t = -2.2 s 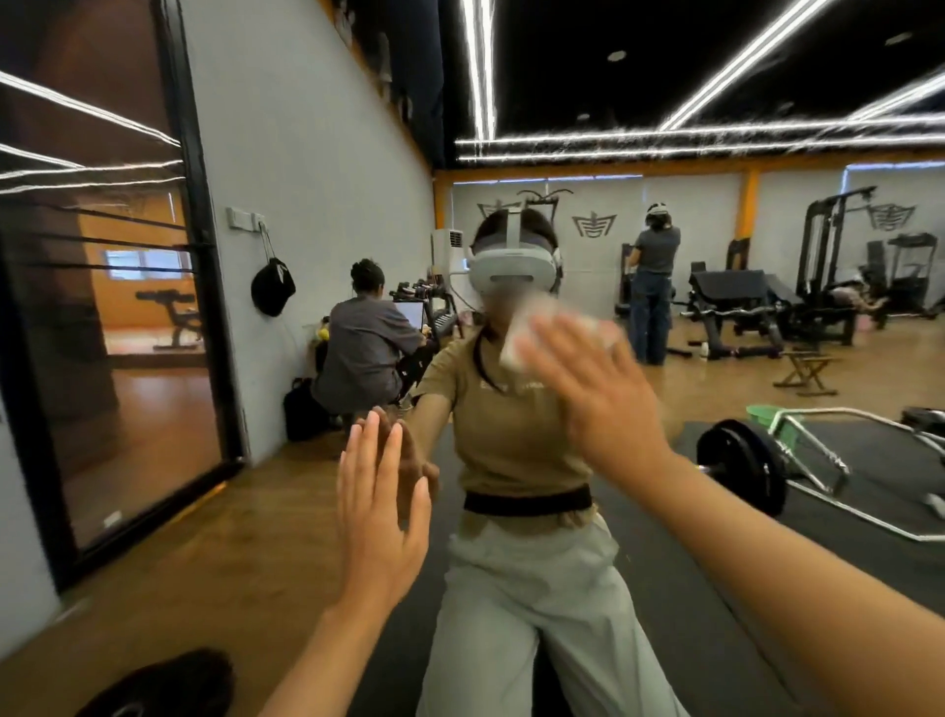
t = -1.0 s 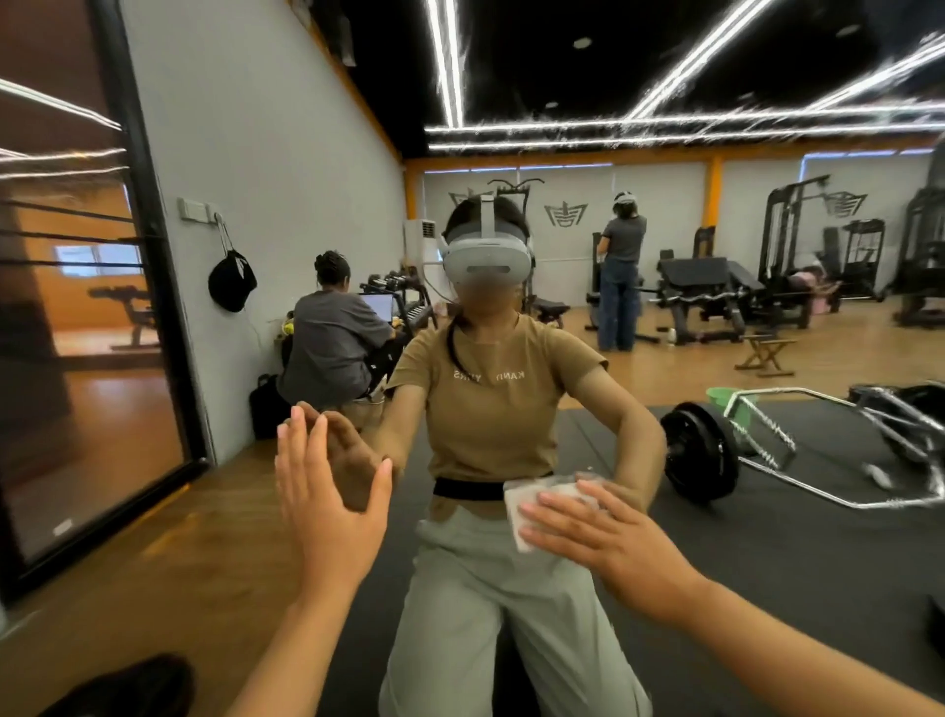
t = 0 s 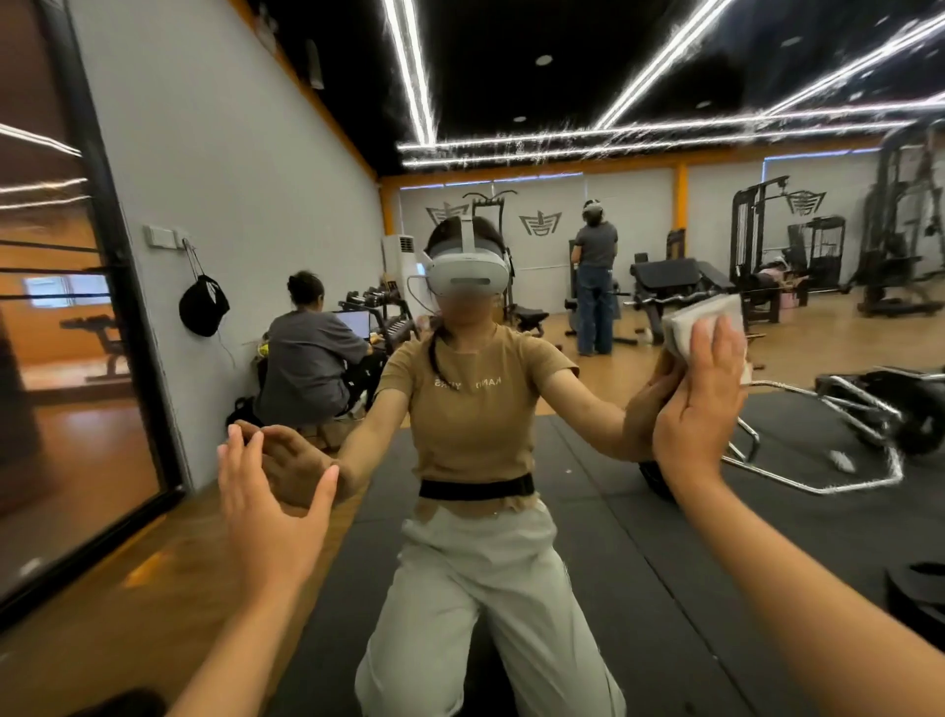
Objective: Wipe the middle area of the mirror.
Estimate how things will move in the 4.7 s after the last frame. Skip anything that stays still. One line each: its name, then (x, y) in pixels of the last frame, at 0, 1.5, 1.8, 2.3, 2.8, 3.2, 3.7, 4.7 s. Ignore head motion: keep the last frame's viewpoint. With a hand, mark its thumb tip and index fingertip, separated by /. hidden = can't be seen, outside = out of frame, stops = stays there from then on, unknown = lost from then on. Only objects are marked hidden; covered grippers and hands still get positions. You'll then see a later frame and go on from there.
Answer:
folded white cloth: (707, 340) (627, 551) (596, 582) (537, 692) (505, 463) (466, 645) (416, 624) (362, 695)
left hand: (329, 467)/(256, 429) (337, 480)/(251, 428) (337, 481)/(251, 429) (337, 478)/(248, 431) (339, 480)/(249, 430) (341, 480)/(250, 429) (332, 489)/(251, 429) (285, 509)/(261, 444)
right hand: (695, 371)/(706, 322) (600, 584)/(620, 537) (575, 608)/(582, 557) outside/(512, 689) (506, 502)/(496, 455) (499, 675)/(442, 639) (443, 660)/(391, 628) outside/(338, 687)

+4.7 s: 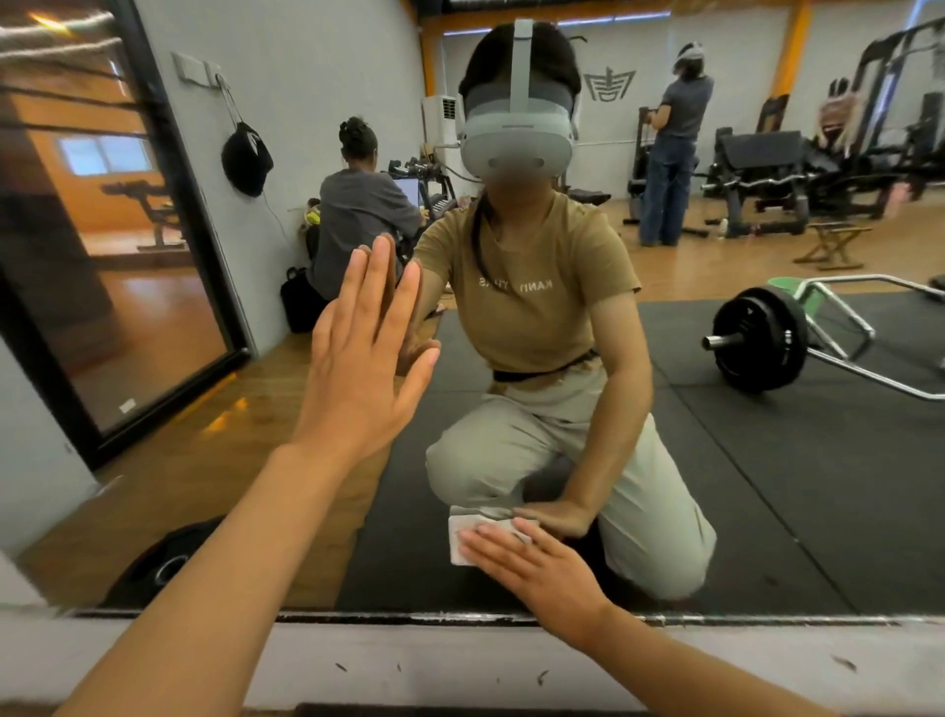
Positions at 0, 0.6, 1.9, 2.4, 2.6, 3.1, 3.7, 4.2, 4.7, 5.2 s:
folded white cloth: (489, 540) (468, 478) (740, 500) (815, 490) (824, 507) (813, 503) (842, 550) (715, 579) (635, 605) (558, 608)
left hand: (433, 338)/(404, 254) (426, 334)/(401, 253) (498, 337)/(402, 256) (502, 345)/(404, 255) (496, 348)/(401, 258) (539, 443)/(472, 374) (562, 510)/(508, 453) (551, 521)/(513, 455) (532, 525)/(514, 460) (482, 519)/(501, 470)
right hand: (530, 573)/(471, 531) (492, 506)/(451, 472) (698, 515)/(743, 481) (786, 517)/(827, 472) (762, 511)/(797, 470) (786, 534)/(821, 486) (794, 556)/(860, 544) (680, 600)/(722, 561) (635, 644)/(617, 597) (588, 650)/(543, 600)

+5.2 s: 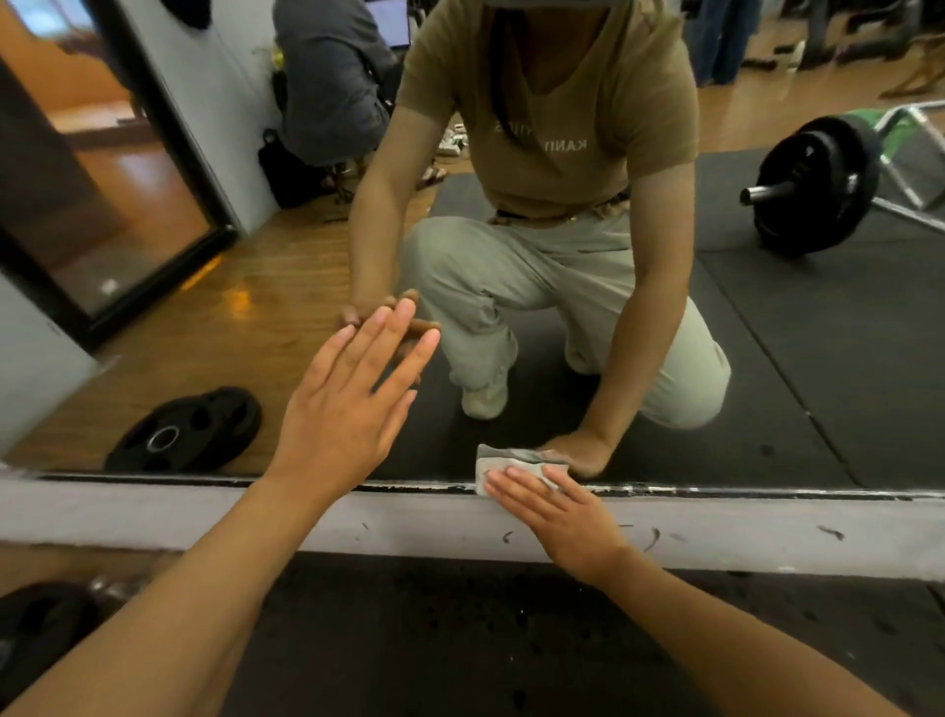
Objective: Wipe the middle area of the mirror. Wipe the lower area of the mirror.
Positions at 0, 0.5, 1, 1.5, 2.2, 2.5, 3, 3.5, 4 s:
folded white cloth: (517, 476) (461, 404) (474, 384) (426, 465) (566, 346) (576, 334) outside hidden hidden
left hand: (407, 382)/(422, 321) (388, 374)/(419, 328) (387, 373)/(417, 327) (389, 378)/(419, 329) (411, 399)/(415, 333) (429, 391)/(432, 317) unknown
right hand: (549, 515)/(496, 469) (485, 437)/(442, 395) (491, 418)/(462, 371) (480, 491)/(406, 462) (592, 389)/(565, 337) (644, 380)/(598, 316) unknown

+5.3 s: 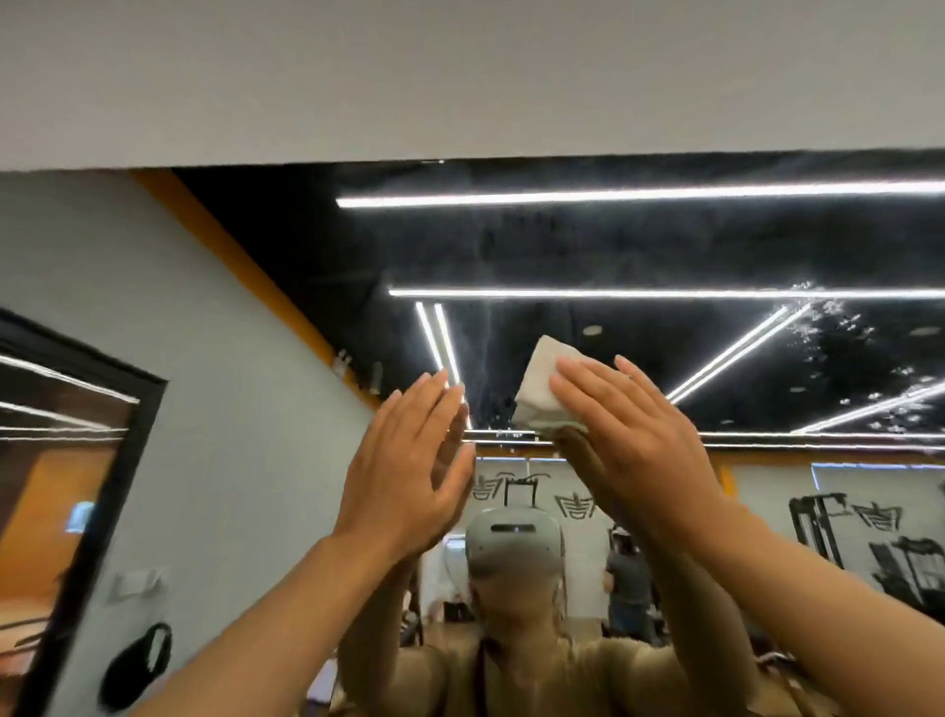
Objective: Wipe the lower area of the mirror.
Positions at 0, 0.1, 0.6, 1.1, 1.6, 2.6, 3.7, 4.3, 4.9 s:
folded white cloth: (555, 381) (551, 322) (495, 176) (519, 167) (725, 163) (714, 173) (516, 295) (480, 218) (536, 235)
left hand: (477, 443)/(464, 383) (474, 375)/(459, 324) (459, 239)/(440, 200) (460, 242)/(444, 206) (470, 254)/(461, 211) (482, 257)/(460, 212) (464, 253)/(463, 211) (447, 256)/(450, 212) (460, 261)/(450, 216)
right hand: (559, 441)/(555, 380) (553, 385)/(551, 319) (504, 195)/(492, 160) (515, 189)/(505, 151) (706, 166)/(717, 136) (686, 188)/(690, 163) (531, 324)/(495, 289) (480, 244)/(456, 211) (532, 256)/(516, 219)

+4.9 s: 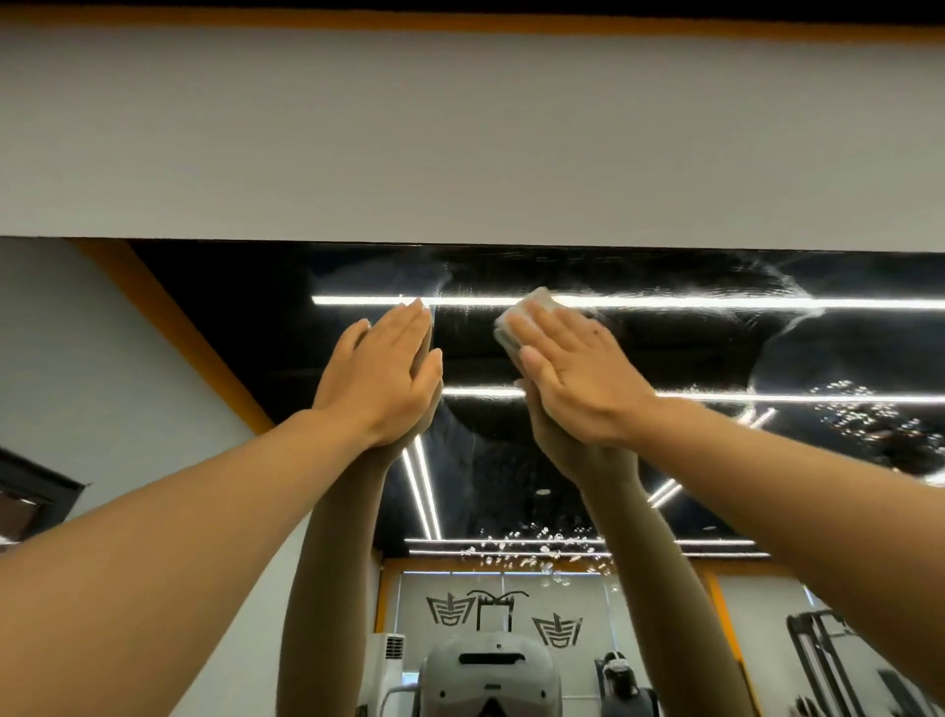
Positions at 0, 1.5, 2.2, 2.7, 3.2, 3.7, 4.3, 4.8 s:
folded white cloth: (529, 321) (796, 318) (809, 321) (893, 486) (919, 612) (912, 467) (811, 485) outside
left hand: (438, 348)/(428, 300) (503, 367)/(424, 304) (503, 364)/(429, 310) (503, 362)/(429, 340) (502, 369)/(430, 357) (494, 393)/(435, 335) stops
right hand: (525, 344)/(504, 303) (794, 336)/(759, 303) (817, 339)/(782, 302) outside/(872, 465) outside/(874, 609) (916, 517)/(864, 453) (821, 541)/(761, 477) outside

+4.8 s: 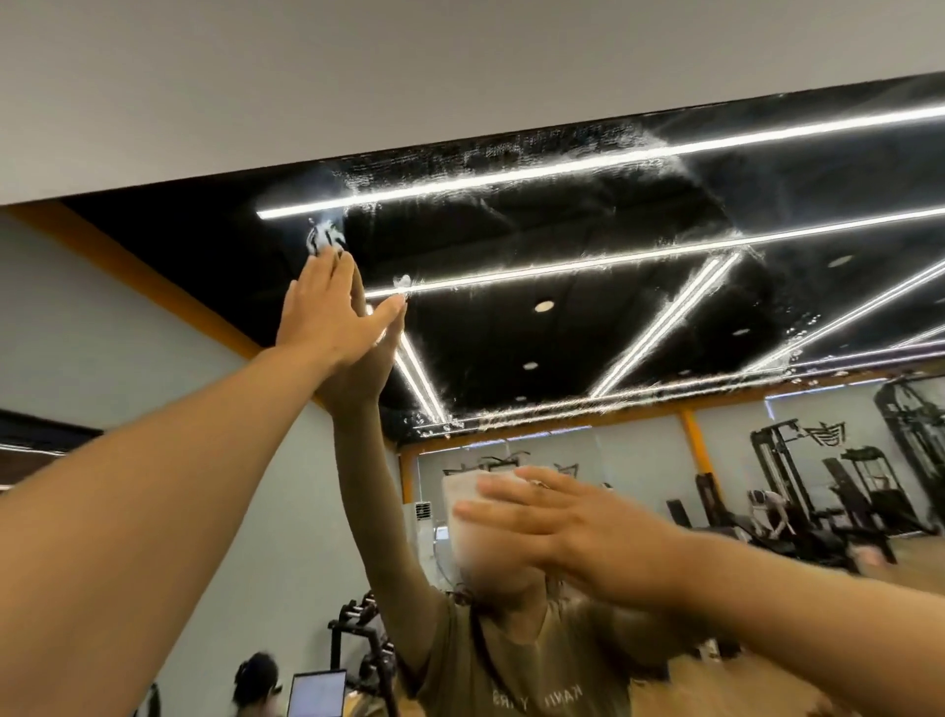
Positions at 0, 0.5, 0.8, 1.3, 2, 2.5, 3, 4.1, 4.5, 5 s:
folded white cloth: (487, 514) (439, 385) (402, 507) (390, 308) (387, 349) outside (506, 460) (530, 622) (830, 397) outside
left hand: (398, 293)/(343, 245) (395, 294)/(341, 242) (390, 297)/(342, 244) (352, 295)/(342, 249) (291, 655)/(284, 569) (300, 669)/(281, 585) (336, 660)/(282, 584) (360, 649)/(284, 582) (362, 653)/(283, 585) (365, 665)/(286, 586)
right hand: (526, 557)/(461, 535) (461, 431)/(407, 405) (449, 521)/(378, 519) (415, 338)/(364, 299) (419, 388)/(369, 356) outside (531, 523)/(488, 468) (593, 661)/(507, 632) (835, 450)/(805, 381) outside

